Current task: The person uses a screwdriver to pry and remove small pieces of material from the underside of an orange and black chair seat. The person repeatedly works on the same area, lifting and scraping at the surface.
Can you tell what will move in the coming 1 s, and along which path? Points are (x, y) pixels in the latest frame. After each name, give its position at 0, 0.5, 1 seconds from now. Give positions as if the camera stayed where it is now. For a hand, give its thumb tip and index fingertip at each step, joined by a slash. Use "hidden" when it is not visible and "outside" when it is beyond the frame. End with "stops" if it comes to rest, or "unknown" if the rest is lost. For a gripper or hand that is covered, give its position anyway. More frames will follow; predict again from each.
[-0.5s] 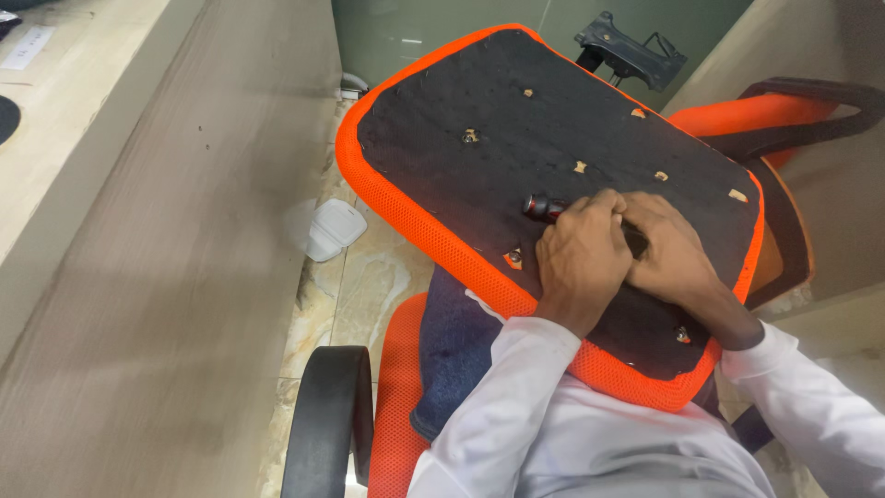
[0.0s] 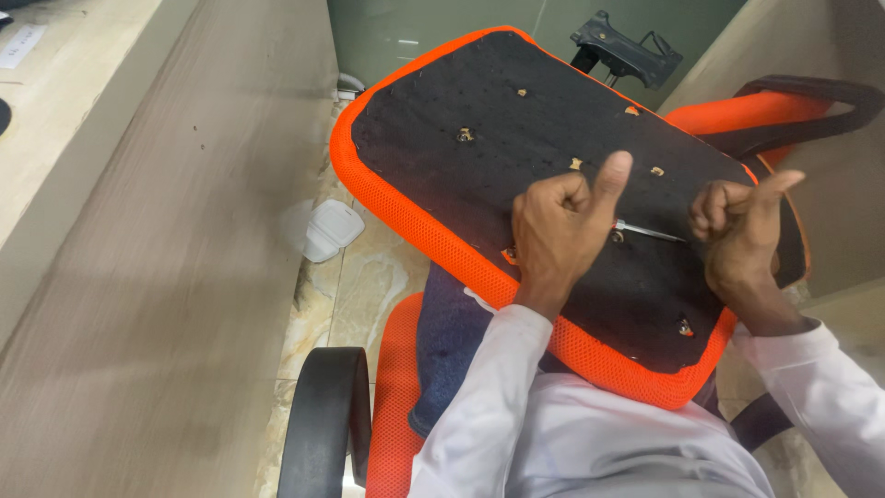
left hand: (626, 166)/(574, 232) (594, 150)/(559, 233) (581, 132)/(549, 211)
right hand: (794, 184)/(717, 230) (786, 173)/(733, 230) (768, 171)/(754, 220)

